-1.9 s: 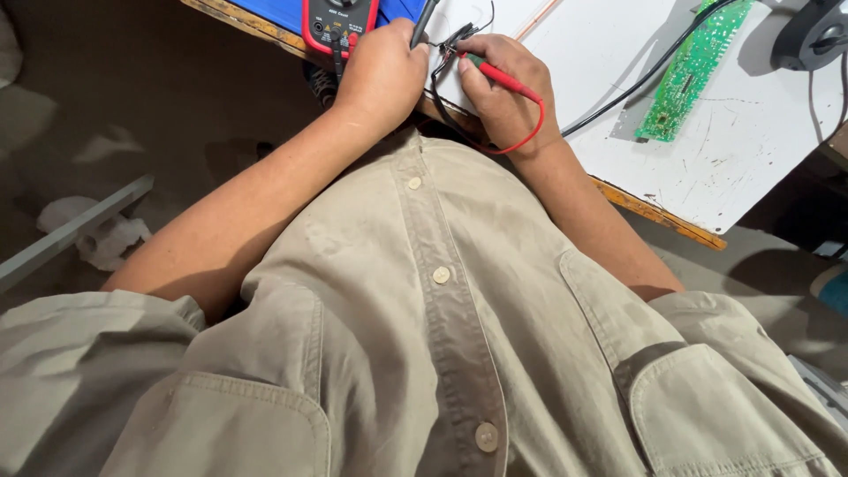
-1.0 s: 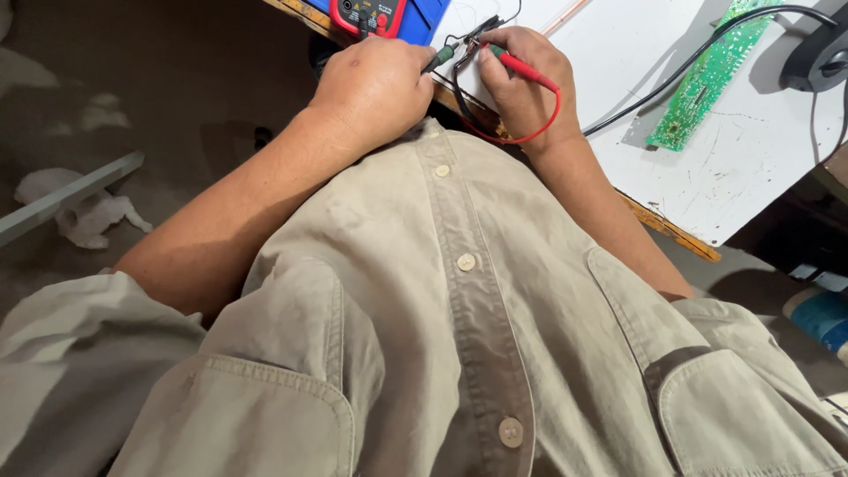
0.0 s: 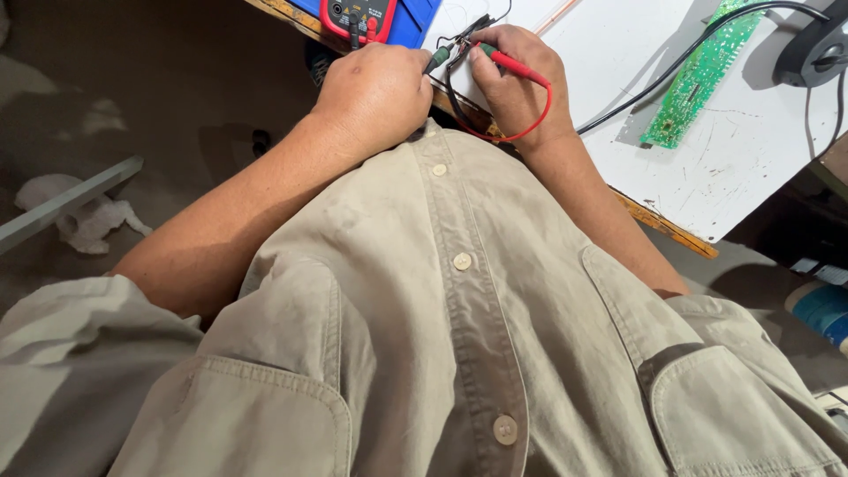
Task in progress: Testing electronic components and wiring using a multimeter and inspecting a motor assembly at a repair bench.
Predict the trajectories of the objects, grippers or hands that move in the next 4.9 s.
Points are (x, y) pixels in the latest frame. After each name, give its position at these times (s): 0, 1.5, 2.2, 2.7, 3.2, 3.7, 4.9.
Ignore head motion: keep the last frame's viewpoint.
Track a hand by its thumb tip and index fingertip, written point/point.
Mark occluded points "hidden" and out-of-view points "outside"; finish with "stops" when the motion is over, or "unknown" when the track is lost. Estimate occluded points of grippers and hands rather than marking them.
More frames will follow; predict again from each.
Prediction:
red multimeter probe: (511, 65) (508, 73) (513, 67) (513, 67) (512, 67) (534, 72) outside
black multimeter probe: (435, 60) (434, 56) (440, 55) (442, 54) (441, 53) (430, 36) outside
black power cord with stripped end: (450, 90) (450, 87) (452, 91) (452, 92) (451, 89) (471, 46) (471, 46)
left hand: (414, 78)/(412, 89) (417, 73)/(417, 84) (416, 76)/(421, 88) (421, 72)/(422, 82) (421, 73)/(422, 83) (409, 64)/(408, 90) outside
right hand: (478, 54)/(471, 46) (477, 59)/(471, 46) (478, 54)/(470, 45) (478, 54)/(471, 45) (477, 54)/(470, 43) (503, 51)/(489, 31) (446, 68)/(478, 20)

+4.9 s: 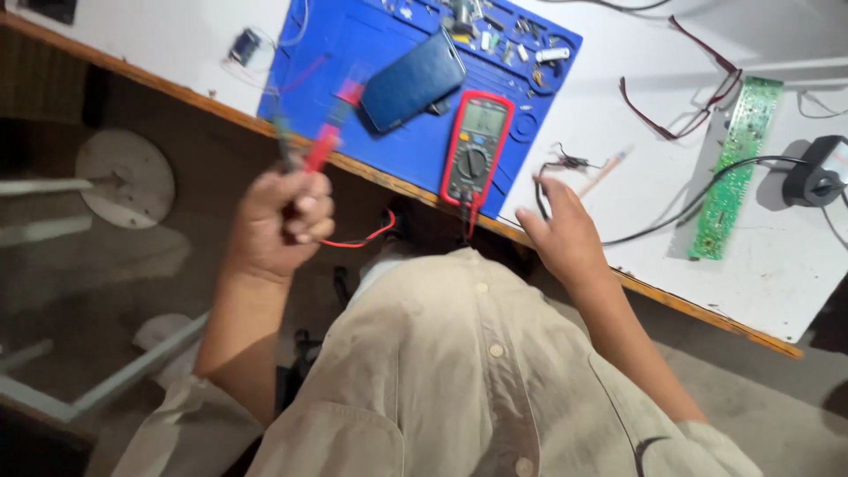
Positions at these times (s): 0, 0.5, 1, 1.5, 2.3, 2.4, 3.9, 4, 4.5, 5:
black power cord with stripped end: (541, 201) (541, 201) (587, 229) (549, 233) (614, 347) (614, 348) (605, 327) (606, 331) (604, 330) (631, 298)
right hand: (522, 218)/(540, 186) (522, 221)/(547, 205) (546, 159)/(549, 180) (531, 250)/(538, 257) (616, 308)/(613, 307) (617, 314)/(614, 313) (612, 283)/(599, 302) (615, 287)/(606, 309) (619, 291)/(604, 304) (615, 301)/(603, 319)

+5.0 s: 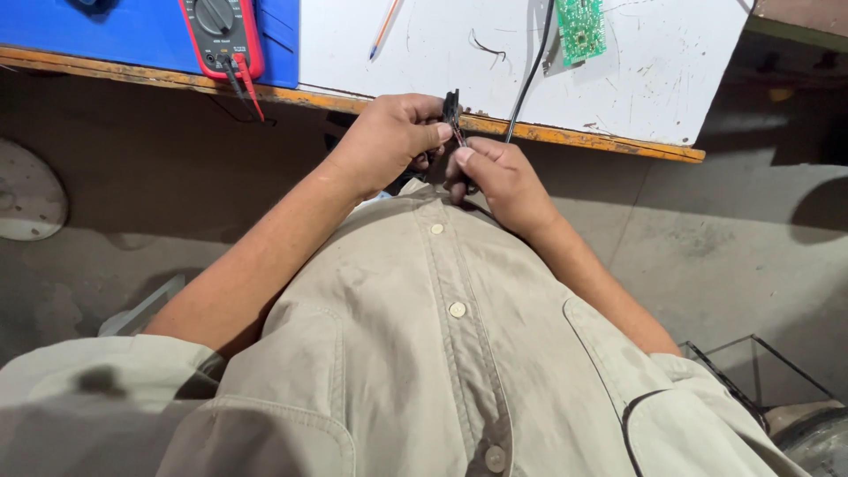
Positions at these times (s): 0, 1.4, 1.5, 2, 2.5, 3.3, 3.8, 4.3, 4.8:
black power cord with stripped end: (458, 138) (478, 124) (467, 131) (459, 140) (456, 133) (454, 132) (439, 130) (450, 134) (456, 133)
left hand: (447, 129)/(452, 117) (458, 88)/(431, 62) (467, 118)/(440, 109) (422, 126)/(423, 132) (444, 123)/(437, 115) (445, 106)/(430, 114) (431, 95)/(426, 104) (445, 102)/(422, 106) (442, 124)/(446, 111)
right hand: (458, 151)/(453, 177) (474, 134)/(471, 153) (461, 145)/(467, 159) (445, 147)/(480, 161) (450, 149)/(464, 163) (459, 141)/(455, 156) (456, 139)/(448, 146) (459, 146)/(462, 156) (469, 142)/(459, 148)

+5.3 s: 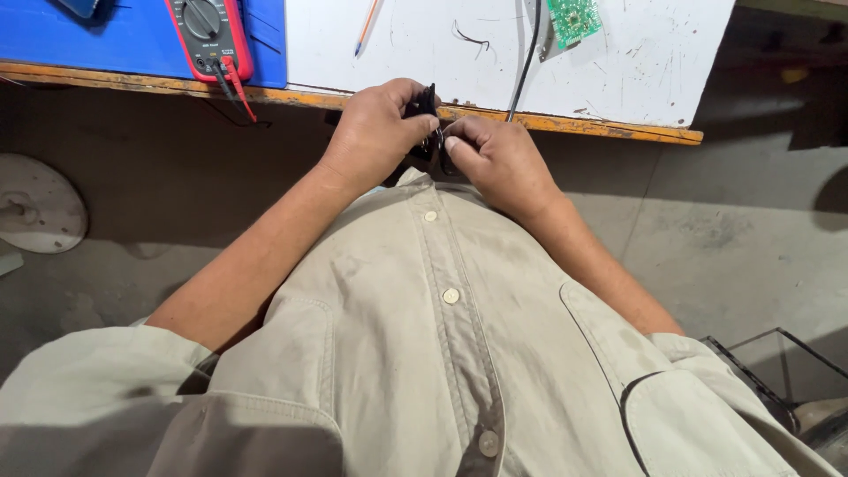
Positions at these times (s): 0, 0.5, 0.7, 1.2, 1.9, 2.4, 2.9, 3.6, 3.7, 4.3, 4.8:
black power cord with stripped end: (443, 148) (440, 132) (447, 137) (445, 136) (562, 207) (624, 319) (821, 428) outside outside outside outside
left hand: (432, 118)/(434, 110) (432, 105)/(432, 99) (391, 73)/(390, 75) (340, 81)/(350, 82) (287, 174)/(306, 151) (488, 219)/(493, 203) (647, 251)/(678, 228) outside outside outside outside
right hand: (450, 146)/(447, 155) (447, 138)/(441, 135) (509, 80)/(498, 74) outside outside outside outside outside outside outside outside

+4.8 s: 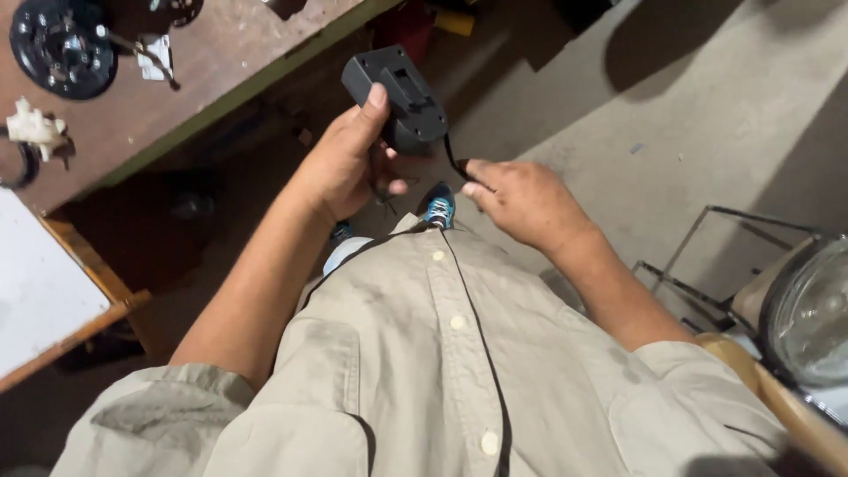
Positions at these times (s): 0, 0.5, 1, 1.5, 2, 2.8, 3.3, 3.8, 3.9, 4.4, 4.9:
black power cord with stripped end: (454, 162) (414, 267) (408, 262) (409, 343) (416, 349) (367, 307) (367, 292) (388, 290) (381, 280) (412, 319) (400, 334)
black controller box with dial and label: (396, 98) (378, 187) (371, 297) (389, 350) (394, 365) (350, 331) (360, 295) (373, 284) (377, 252) (377, 338) (402, 330)
left hand: (379, 88)/(418, 132) (405, 197)/(386, 200) (348, 311)/(361, 264) (395, 372)/(395, 306) (394, 395)/(369, 296) (349, 336)/(322, 297) (368, 305)/(352, 278) (344, 302)/(340, 299) (361, 336)/(379, 307) (364, 307)/(356, 309) (369, 304)/(367, 316)
right hand: (472, 183)/(468, 159) (428, 275)/(418, 256) (410, 262)/(411, 253) (374, 326)/(373, 299) (430, 312)/(428, 321) (371, 293)/(365, 290) (388, 308)/(384, 294) (376, 262)/(381, 230) (381, 239)/(380, 203) (368, 336)/(353, 309) (371, 315)/(369, 279)

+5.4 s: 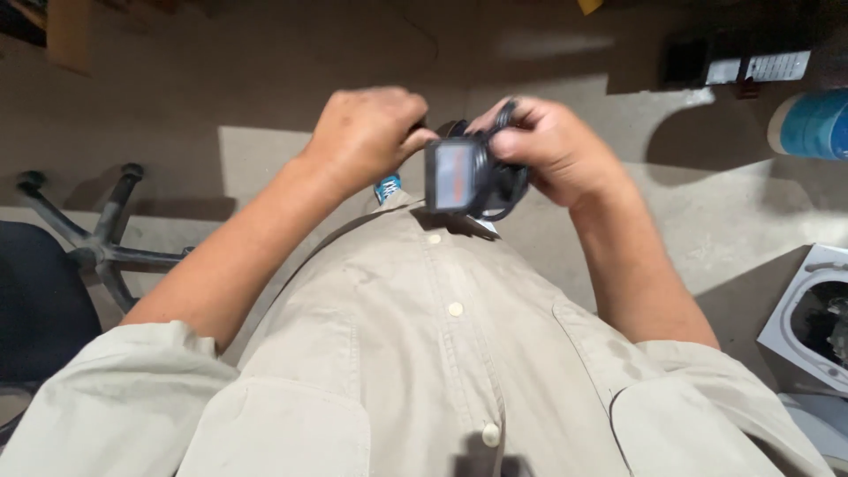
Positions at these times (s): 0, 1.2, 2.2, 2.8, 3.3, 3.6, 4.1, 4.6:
black power cord with stripped end: (490, 175) (544, 77) (498, 104) (477, 97) (516, 97) (556, 59) outside outside
black controller box with dial and label: (472, 175) (518, 63) (487, 85) (463, 94) (492, 86) (527, 56) outside outside
left hand: (447, 137)/(410, 127) (427, 171)/(448, 184) (465, 157)/(447, 174) (433, 141)/(418, 135) (487, 133)/(467, 40) (561, 75)/outside outside outside
right hand: (476, 152)/(472, 137) (569, 50)/(522, 46) (553, 54)/(541, 64) (505, 75)/(516, 74) (536, 81)/(522, 65) (588, 34)/(563, 9) outside outside

